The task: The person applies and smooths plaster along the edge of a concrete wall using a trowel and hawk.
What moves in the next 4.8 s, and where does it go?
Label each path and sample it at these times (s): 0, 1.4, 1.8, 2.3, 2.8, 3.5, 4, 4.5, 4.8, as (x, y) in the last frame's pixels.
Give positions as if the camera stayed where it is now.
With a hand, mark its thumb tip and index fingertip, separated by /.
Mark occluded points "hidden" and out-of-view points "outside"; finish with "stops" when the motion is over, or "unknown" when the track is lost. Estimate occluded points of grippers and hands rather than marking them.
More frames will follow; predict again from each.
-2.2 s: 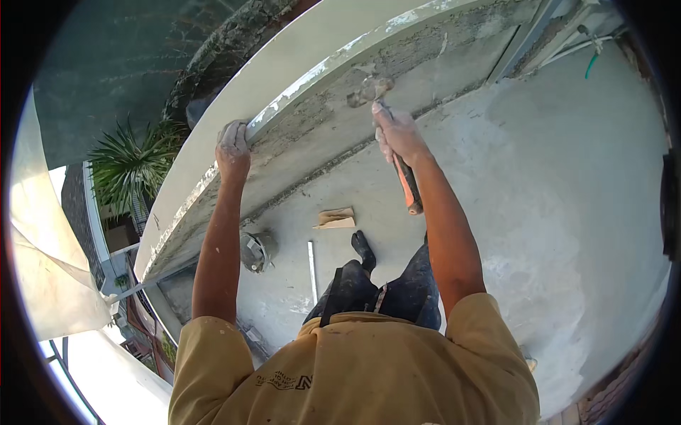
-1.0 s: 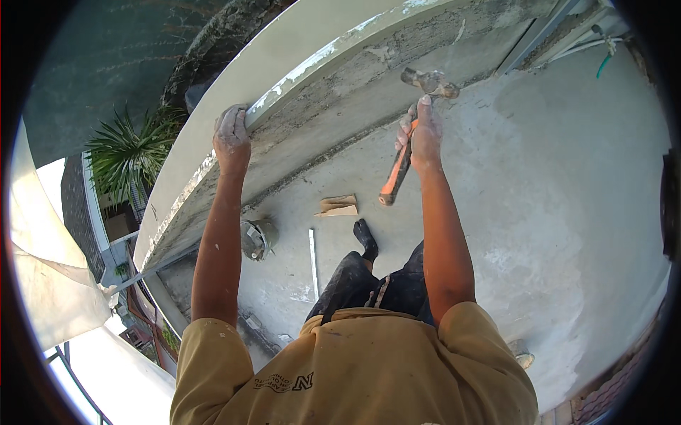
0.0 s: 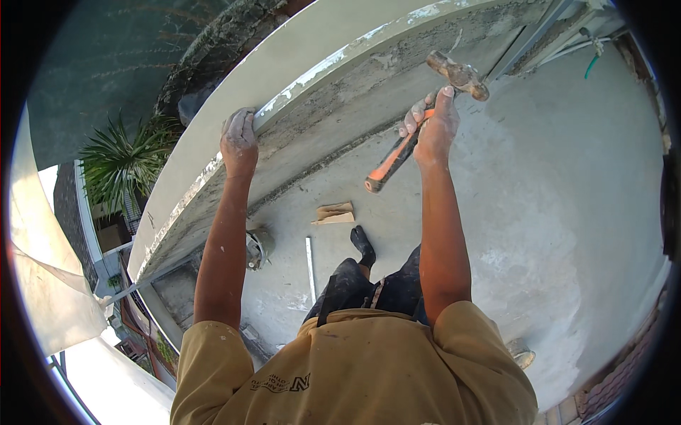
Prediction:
hammer with orange and black handle: (420, 124) (405, 130) (392, 153) (408, 127) (460, 221) (318, 250) (248, 260) (206, 280) (185, 283)
left hand: (249, 115)/(251, 110) (252, 114)/(254, 109) (246, 119)/(248, 113) (246, 119)/(247, 113) (280, 231)/(277, 223) (294, 329)/(297, 325) (288, 357)/(291, 355) (218, 333)/(219, 331) (161, 311)/(161, 309)
right hand: (438, 83)/(420, 102) (420, 95)/(404, 111) (384, 106)/(384, 125) (438, 89)/(422, 104) (452, 224)/(462, 227) (324, 270)/(329, 265) (253, 266)/(257, 264) (209, 286)/(213, 284) (188, 287)/(191, 286)

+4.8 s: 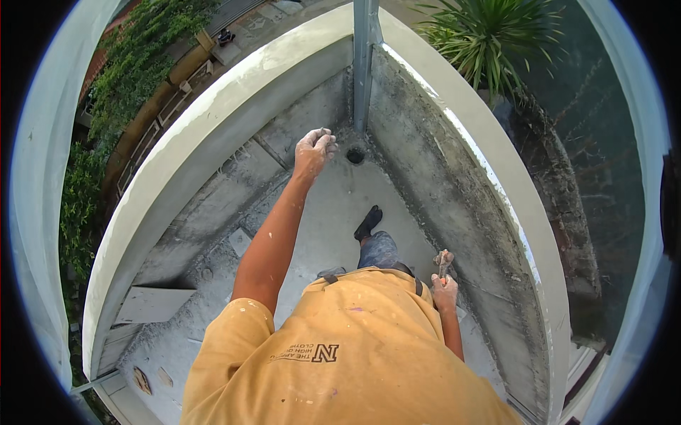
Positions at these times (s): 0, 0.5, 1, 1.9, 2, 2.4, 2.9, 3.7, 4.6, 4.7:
hammer with orange and black handle: (443, 272) (446, 157) (431, 87) (409, 61) (412, 54) (408, 62) (443, 99) (436, 106) (438, 102) (437, 98)
left hand: (328, 135)/(330, 133) (386, 46)/(387, 45) (388, 52)/(391, 50) (392, 57)/(395, 55) (392, 56)/(395, 54) (391, 57)/(394, 56) (375, 49)/(370, 46) (380, 52)/(386, 42) (381, 69)/(390, 55) (381, 69)/(390, 55)
right hand: (434, 275)/(437, 284) (435, 151)/(439, 158) (418, 77)/(424, 84) (399, 49)/(408, 54) (401, 46)/(407, 53) (398, 53)/(407, 59) (426, 96)/(441, 98) (427, 110)/(437, 104) (427, 101)/(439, 99) (427, 96)/(440, 95)

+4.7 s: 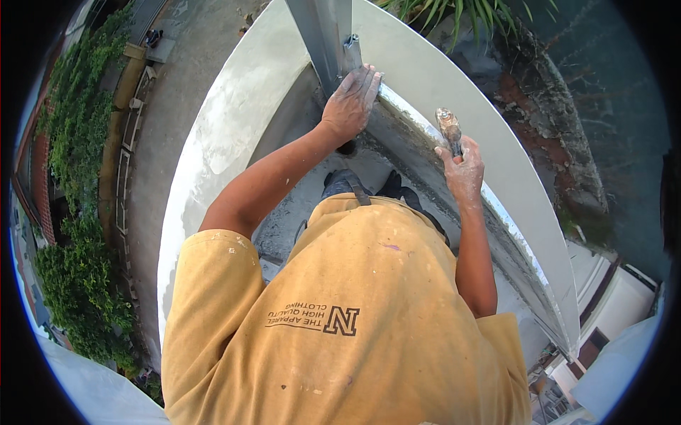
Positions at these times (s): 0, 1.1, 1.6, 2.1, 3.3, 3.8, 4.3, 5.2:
hammer with orange and black handle: (455, 147) (410, 107) (397, 99) (401, 228) hidden hidden (473, 351) (491, 330)
left hand: (366, 100)/(375, 74) (370, 101)/(377, 77) (365, 102)/(373, 79) (363, 101)/(371, 71) (561, 293)/(563, 289) (568, 270)/(571, 264) (546, 275)/(546, 270) (544, 261)/(544, 255)
right hand: (442, 147)/(457, 136) (396, 99)/(410, 88) (387, 100)/(401, 94) (392, 223)/(400, 217) (394, 349)/(386, 352) (431, 362)/(425, 366) (473, 345)/(469, 350) (488, 328)/(485, 332)

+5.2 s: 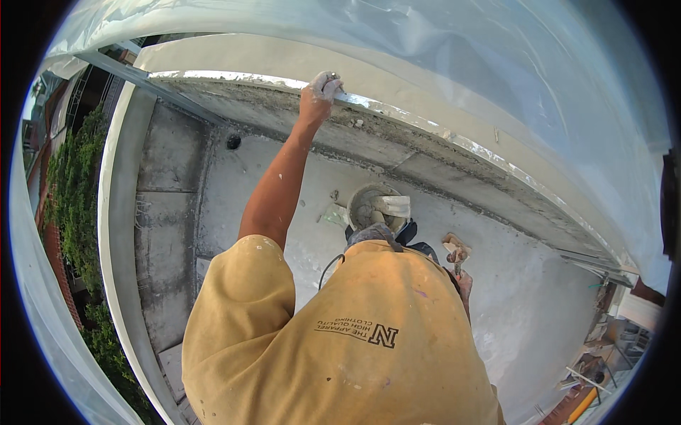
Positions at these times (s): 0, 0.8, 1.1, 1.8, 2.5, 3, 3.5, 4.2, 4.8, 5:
hammer with orange and black handle: (459, 270) (445, 239) (423, 170) (364, 107) (363, 104) (360, 102) (438, 227) (479, 361) (523, 303) (555, 274)
left hand: (336, 82)/(338, 80) (345, 94)/(346, 94) (348, 95)/(348, 94) (349, 98)/(351, 95) (349, 98)/(350, 96) (345, 99)/(345, 96) (370, 95)/(373, 87) (466, 118)/(467, 117) (526, 141)/(520, 138) (548, 174)/(544, 172)
right hand: (449, 268)/(452, 276) (438, 241)/(442, 243) (412, 163)/(417, 154) (351, 101)/(358, 94) (355, 102)/(364, 101) (352, 103)/(360, 103) (434, 226)/(437, 219) (482, 355)/(476, 359) (520, 299)/(517, 304) (553, 268)/(553, 272)

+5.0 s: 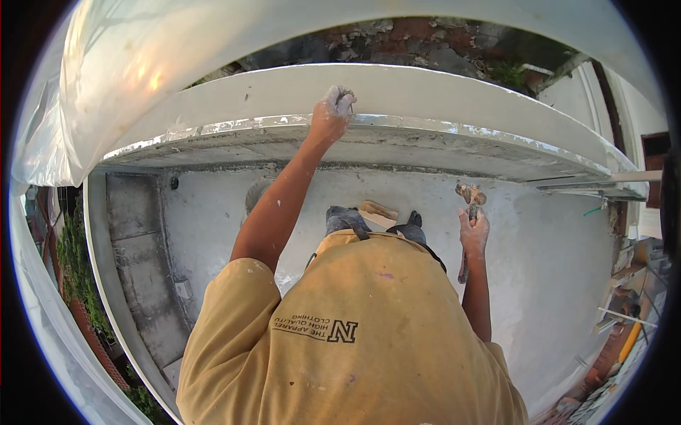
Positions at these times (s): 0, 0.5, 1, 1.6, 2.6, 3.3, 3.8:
hammer with orange and black handle: (470, 221) (481, 196) (468, 190) (476, 192) (455, 207) (535, 201) (528, 162)
left hand: (347, 96)/(348, 97) (356, 102)/(358, 103) (364, 108)/(362, 104) (290, 112)/(290, 109) (359, 102)/(359, 98) (464, 118)/(462, 115) (466, 124)/(463, 122)
right hand: (461, 213)/(466, 219) (467, 190)/(473, 192) (452, 186)/(458, 187) (462, 192)/(466, 190) (443, 205)/(451, 206) (527, 192)/(528, 190) (521, 156)/(517, 149)

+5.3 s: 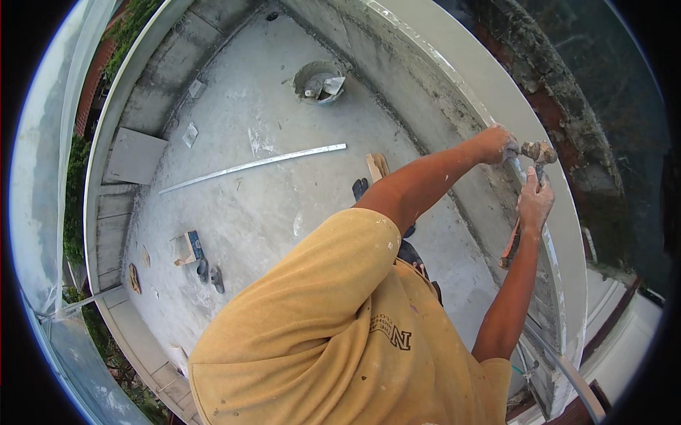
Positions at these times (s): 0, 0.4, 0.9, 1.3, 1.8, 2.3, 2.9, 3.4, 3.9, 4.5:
hammer with orange and black handle: (529, 197) (449, 274) (356, 222) (292, 185) (274, 191) (285, 240) (364, 336) (432, 364) (494, 374) (518, 370)
left hand: (514, 156)/(517, 152) (418, 173)/(431, 162) (236, 176)/(237, 178) (239, 191)/(241, 194) (246, 192)/(246, 193) (255, 192)/(258, 190) (281, 219)/(284, 220) (494, 305)/(494, 295) (550, 317)/(560, 308) (551, 311)/(557, 306)
right hand: (531, 172)/(529, 181) (441, 271)/(447, 270) (358, 232)/(367, 238) (286, 188)/(294, 188) (274, 198)/(278, 183) (273, 231)/(277, 228) (360, 331)/(362, 332) (445, 354)/(441, 355) (500, 365)/(494, 368) (527, 358)/(520, 362)

